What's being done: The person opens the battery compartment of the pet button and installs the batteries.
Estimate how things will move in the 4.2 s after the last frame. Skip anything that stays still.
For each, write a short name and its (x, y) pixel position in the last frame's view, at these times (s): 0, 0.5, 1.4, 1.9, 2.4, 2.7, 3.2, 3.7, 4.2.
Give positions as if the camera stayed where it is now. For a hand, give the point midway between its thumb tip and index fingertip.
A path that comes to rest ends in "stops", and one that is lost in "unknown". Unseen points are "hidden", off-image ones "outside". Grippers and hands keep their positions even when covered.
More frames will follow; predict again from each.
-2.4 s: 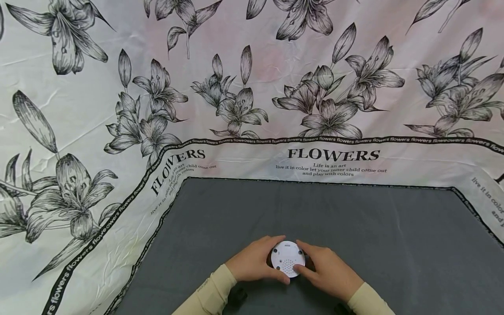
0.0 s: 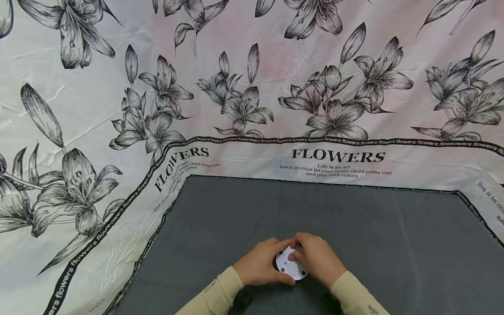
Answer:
white battery cover: (292, 251) (292, 251) (292, 252) (292, 253) (292, 252) (292, 252) (316, 250) (369, 261) (379, 268)
right hand: (293, 252) (293, 253) (297, 248) (296, 248) (296, 247) (296, 246) (317, 242) (369, 253) (376, 260)

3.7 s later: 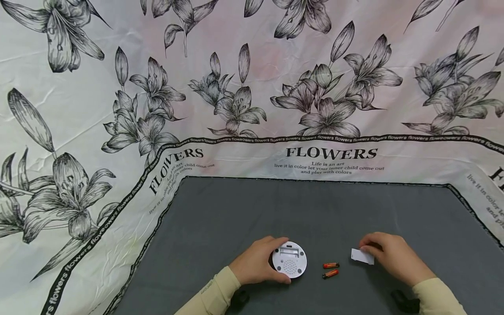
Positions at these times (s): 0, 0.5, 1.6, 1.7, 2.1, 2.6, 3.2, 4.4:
white battery cover: (362, 256) (372, 263) stops
orange and black battery: (331, 265) (331, 265) (328, 265) (328, 265) (321, 257) (302, 246) (289, 250) (289, 250)
right hand: (362, 249) (370, 255) (329, 263) (329, 264) (322, 256) (304, 248) (290, 250) (299, 251)

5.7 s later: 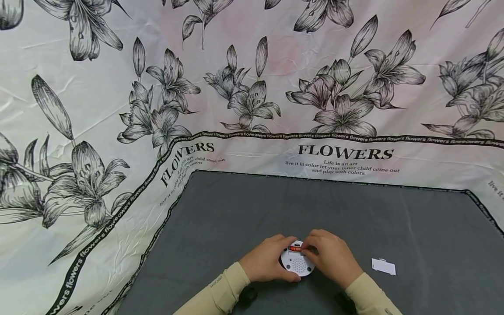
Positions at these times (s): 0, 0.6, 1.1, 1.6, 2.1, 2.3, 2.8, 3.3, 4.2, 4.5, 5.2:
orange and black battery: (340, 275) (340, 275) (340, 275) (340, 275) (340, 275) (340, 275) (338, 276) (335, 275) (317, 251) (297, 250) (296, 251)
right hand: (305, 251) (309, 247) (309, 246) (307, 245) (323, 250) (333, 258) (339, 269) (335, 274) (316, 252) (297, 250) (295, 252)

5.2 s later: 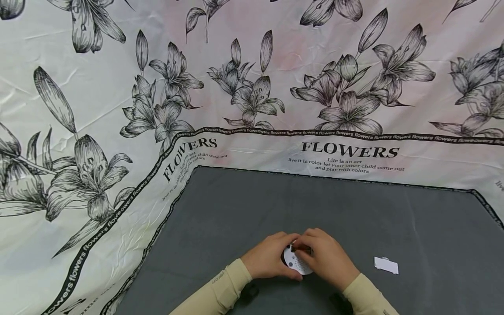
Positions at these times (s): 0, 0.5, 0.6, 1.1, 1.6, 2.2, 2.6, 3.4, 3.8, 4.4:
white battery cover: (386, 265) (386, 265) (386, 265) (386, 265) (386, 265) (386, 265) (386, 264) (367, 258) (319, 244) (301, 248)
right hand: (298, 250) (294, 248) (294, 248) (295, 247) (304, 249) (339, 248) (380, 253) (366, 248) (321, 234) (302, 238)

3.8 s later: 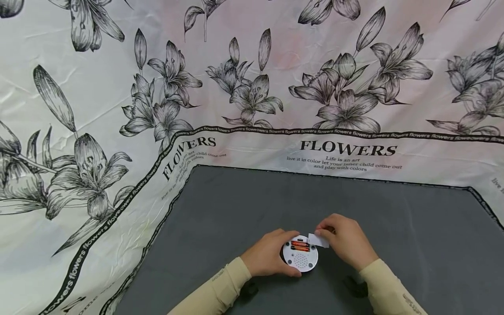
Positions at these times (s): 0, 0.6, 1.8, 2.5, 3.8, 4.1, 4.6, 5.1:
green and white pet button: (300, 254) (299, 255) (300, 256) (301, 257) (301, 255) (303, 252) (305, 244) hidden
white battery cover: (318, 241) (300, 245) (300, 245) (301, 246) (303, 245) (305, 242) (308, 238) hidden
left hand: (305, 252) (305, 252) (306, 252) (307, 254) (305, 254) (305, 244) (302, 232) unknown
right hand: (319, 231) (301, 236) (303, 235) (304, 238) (315, 245) (316, 241) (320, 235) unknown

